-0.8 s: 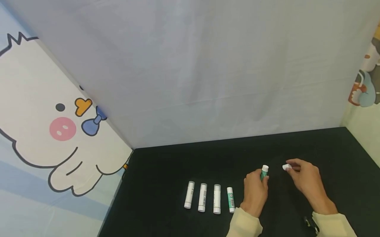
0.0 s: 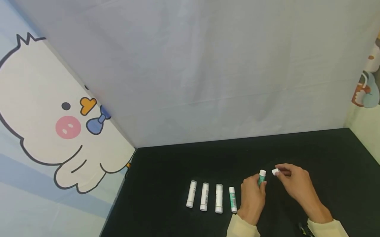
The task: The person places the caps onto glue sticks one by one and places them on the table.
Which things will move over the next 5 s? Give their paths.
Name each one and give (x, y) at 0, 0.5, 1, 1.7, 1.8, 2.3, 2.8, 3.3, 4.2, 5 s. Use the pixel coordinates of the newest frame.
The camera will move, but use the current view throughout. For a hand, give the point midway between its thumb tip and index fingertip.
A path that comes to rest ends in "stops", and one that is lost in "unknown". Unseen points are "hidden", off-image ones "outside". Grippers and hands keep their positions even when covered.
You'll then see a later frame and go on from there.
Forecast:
green and white glue stick: (261, 179) (259, 183) (258, 186) (256, 189) (255, 190) (255, 193) (255, 194) (255, 194) (255, 196) (257, 198)
white glue stick cap: (275, 172) (271, 174) (265, 176) (260, 180) (259, 180) (258, 184) (257, 185) (258, 186) (257, 189) (258, 191)
left hand: (258, 178) (256, 181) (255, 185) (253, 189) (253, 190) (252, 192) (252, 192) (252, 193) stops
right hand: (269, 167) (264, 168) (258, 171) (253, 174) (253, 176) (251, 178) (250, 179) (250, 181) (249, 184) (250, 186)

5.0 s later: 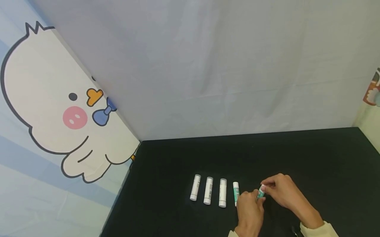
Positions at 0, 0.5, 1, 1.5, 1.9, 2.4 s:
green and white glue stick: (261, 194) (261, 194) (258, 188) (255, 185) (254, 181) hidden
white glue stick cap: (262, 188) (263, 187) (261, 179) (256, 174) (252, 169) (249, 171)
left hand: (256, 191) (256, 191) (254, 186) (248, 181) (247, 178) (244, 177)
right hand: (255, 182) (255, 183) (252, 174) (248, 170) (245, 167) (243, 168)

